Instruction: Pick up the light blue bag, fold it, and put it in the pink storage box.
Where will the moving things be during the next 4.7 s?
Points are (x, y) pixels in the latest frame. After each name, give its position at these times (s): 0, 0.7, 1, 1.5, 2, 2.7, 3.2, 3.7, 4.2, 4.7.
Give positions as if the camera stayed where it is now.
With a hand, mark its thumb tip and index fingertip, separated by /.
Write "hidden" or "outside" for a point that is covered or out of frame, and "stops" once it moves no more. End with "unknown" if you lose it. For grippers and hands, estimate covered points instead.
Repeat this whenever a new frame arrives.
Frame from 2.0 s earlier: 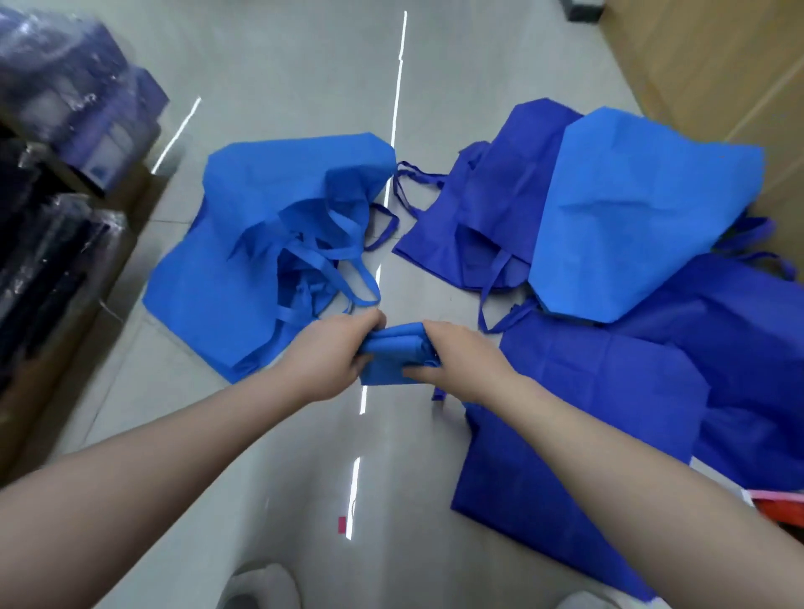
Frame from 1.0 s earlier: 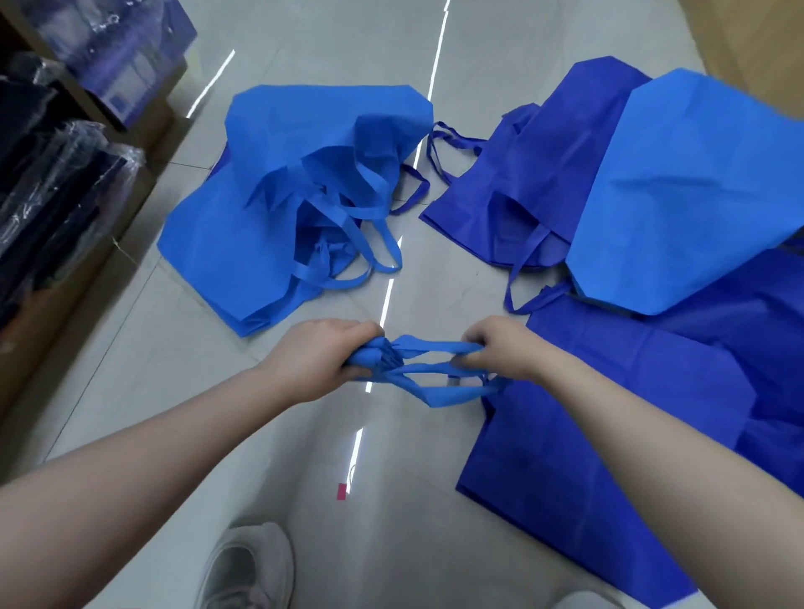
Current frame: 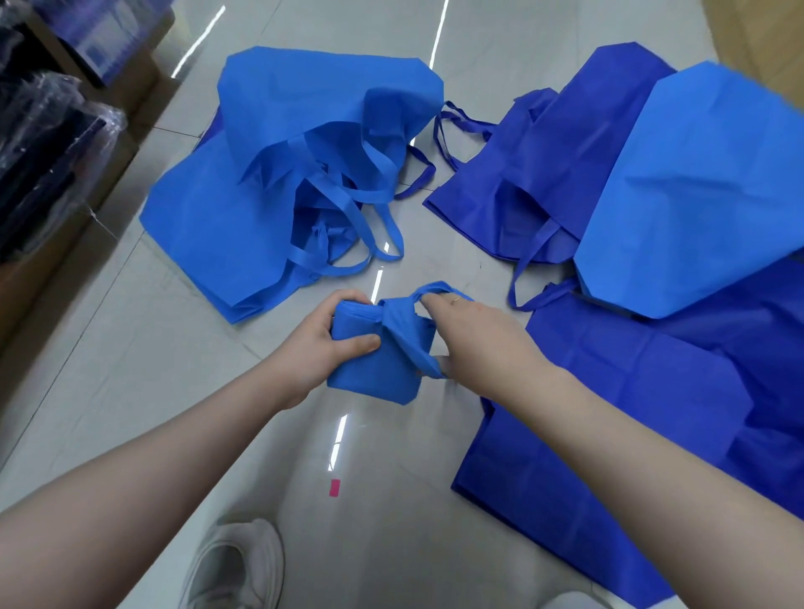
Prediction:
light blue fabric bag: (381, 350) (430, 343) (446, 340) (459, 331) (456, 326) (632, 284) outside outside outside outside
left hand: (383, 337)/(373, 307) (436, 353)/(444, 309) (445, 352)/(462, 297) (434, 343)/(443, 302) (432, 336)/(443, 304) (606, 296)/(620, 251) (796, 418)/(797, 391) outside outside outside
right hand: (425, 346)/(428, 316) (435, 347)/(442, 305) (437, 354)/(457, 313) (467, 342)/(477, 315) (481, 329)/(478, 316) (687, 295)/(692, 262) outside outside outside outside

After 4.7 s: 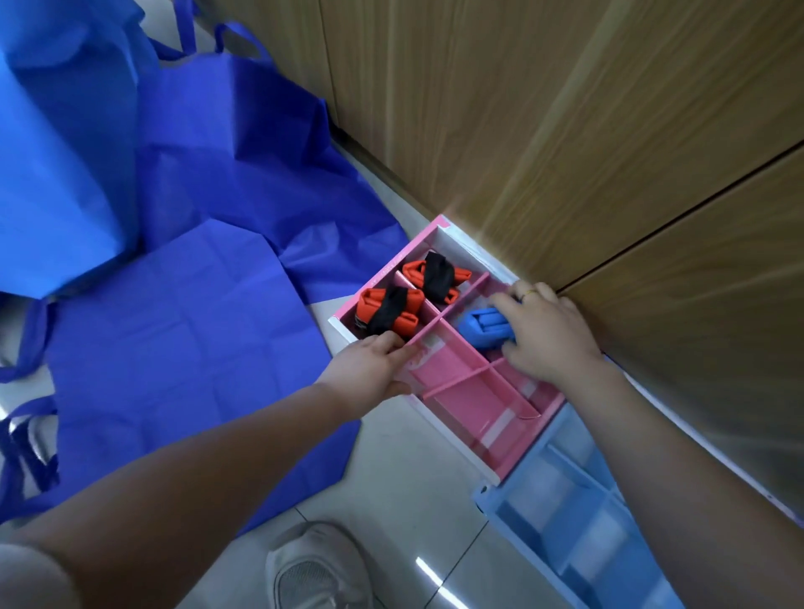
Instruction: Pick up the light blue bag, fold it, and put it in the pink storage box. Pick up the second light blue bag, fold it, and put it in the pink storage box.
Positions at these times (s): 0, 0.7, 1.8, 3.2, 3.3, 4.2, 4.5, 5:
light blue fabric bag: (487, 326) (486, 309) (486, 309) (486, 309) (486, 309) hidden hidden hidden
light blue fabric bag: (57, 138) (57, 138) (57, 138) (8, 352) outside outside outside (99, 577)
left hand: (415, 380)/(422, 333) (417, 377)/(426, 335) outside outside outside outside outside outside
right hand: (508, 335)/(493, 300) (459, 377)/(512, 324) (17, 364)/(20, 345) outside outside outside outside outside

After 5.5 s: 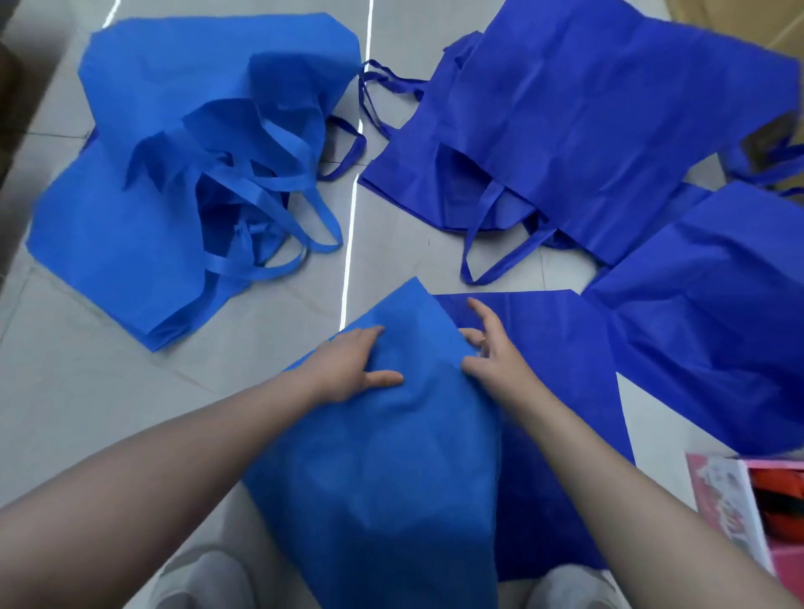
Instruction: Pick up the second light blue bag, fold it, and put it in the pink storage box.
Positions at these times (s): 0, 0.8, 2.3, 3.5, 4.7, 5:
light blue fabric bag: (396, 465) (409, 477) (456, 446) (398, 459) (395, 451) (391, 447)
left hand: (401, 372)/(380, 328) (367, 345)/(353, 354) (396, 300)/(373, 330) (378, 428)/(348, 352) (393, 393)/(383, 351) (413, 388)/(410, 346)
right hand: (456, 363)/(465, 299) (482, 306)/(483, 316) (537, 339)/(528, 323) (414, 331)/(412, 297) (455, 356)/(462, 355) (477, 323)/(480, 310)

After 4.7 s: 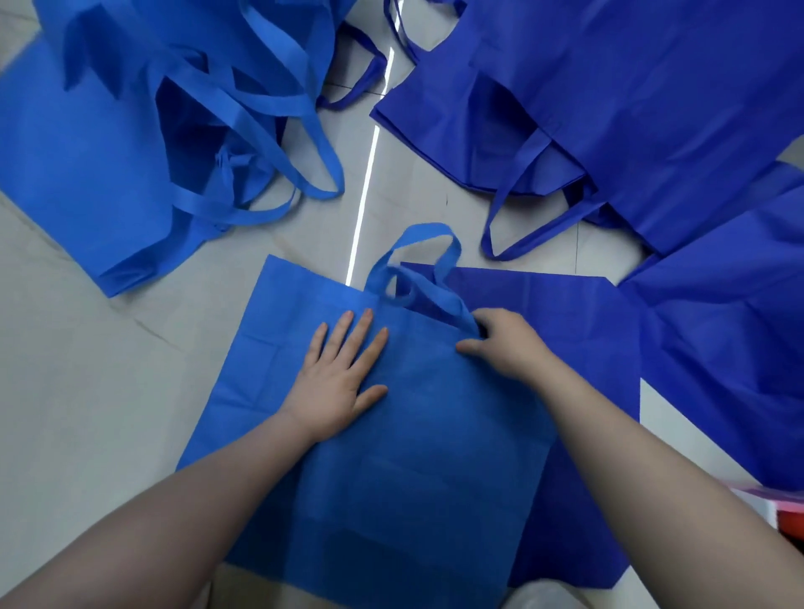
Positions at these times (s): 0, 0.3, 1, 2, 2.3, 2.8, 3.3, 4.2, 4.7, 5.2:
light blue fabric bag: (377, 439) (374, 434) (407, 359) (453, 361) (447, 335) (444, 332) (430, 363) (431, 364) (422, 381) (432, 375)
left hand: (382, 376)/(378, 325) (406, 371)/(409, 322) (401, 375)/(402, 332) (406, 342)/(390, 345) (380, 365)/(403, 326) (440, 360)/(427, 290) (418, 402)/(409, 325) (404, 408)/(412, 331) (365, 387)/(361, 386) (368, 310)/(372, 294)
right hand: (459, 342)/(467, 341) (491, 306)/(496, 291) (448, 441)/(458, 381) (504, 403)/(519, 402) (541, 329)/(527, 320) (468, 332)/(519, 276) (455, 333)/(456, 305) (432, 428)/(424, 367) (455, 403)/(474, 418) (476, 373)/(500, 364)

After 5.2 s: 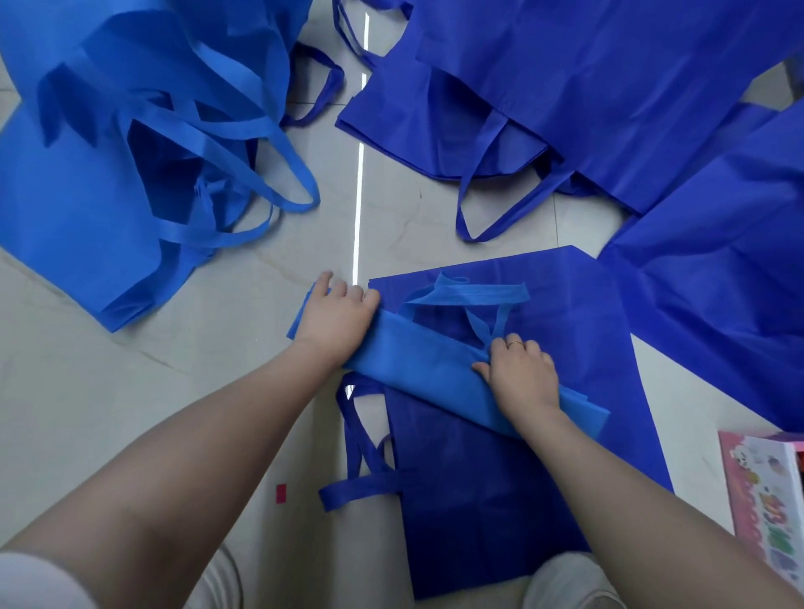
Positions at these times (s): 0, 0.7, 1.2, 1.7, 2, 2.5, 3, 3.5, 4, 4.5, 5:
light blue fabric bag: (430, 364) (455, 355) (452, 331) (451, 359) (453, 362) (452, 357) (454, 385) (453, 382) (455, 358) (455, 347) (427, 383)
left hand: (357, 310)/(360, 294) (492, 410)/(461, 343) (463, 361)/(461, 346) (458, 419)/(441, 386) (456, 416)/(452, 336) (458, 417)/(441, 318) (459, 425)/(392, 325) (455, 405)/(442, 331) (444, 319)/(440, 334) (447, 324)/(442, 293) (407, 382)/(418, 355)
right hand: (472, 356)/(496, 345) (530, 417)/(554, 430) (522, 400)/(505, 400) (476, 409)/(494, 411) (465, 332)/(446, 307) (437, 277)/(437, 228) (474, 339)/(463, 341) (470, 477)/(461, 401) (467, 368)/(472, 355) (468, 318)/(489, 310) (428, 388)/(447, 371)

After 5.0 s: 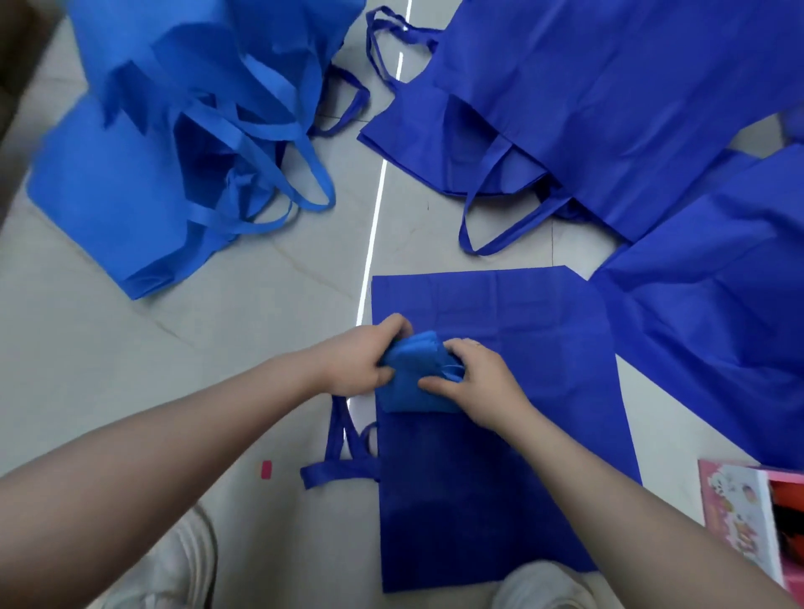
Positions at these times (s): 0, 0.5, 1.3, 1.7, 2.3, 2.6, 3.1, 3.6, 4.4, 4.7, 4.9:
light blue fabric bag: (415, 373) (431, 228) (274, 241) (299, 270) (359, 212) (407, 224) (465, 176) (463, 219) (488, 298) (602, 339) (675, 385)
left hand: (397, 369)/(409, 345) (413, 218)/(437, 190) (271, 230)/(315, 182) (313, 217)/(326, 180) (327, 163)/(347, 102) (401, 234)/(433, 144) (421, 194)/(443, 141) (421, 223)/(439, 177) (454, 292)/(464, 249) (561, 328)/(579, 292) (640, 370)/(665, 331)
right hand: (416, 378)/(435, 364) (445, 202)/(467, 198) (412, 246)/(366, 232) (422, 277)/(402, 305) (368, 209)/(385, 149) (412, 227)/(423, 196) (481, 178)/(531, 146) (496, 254)/(487, 200) (550, 294)/(538, 269) (679, 308)/(657, 331) (752, 367)/(751, 378)

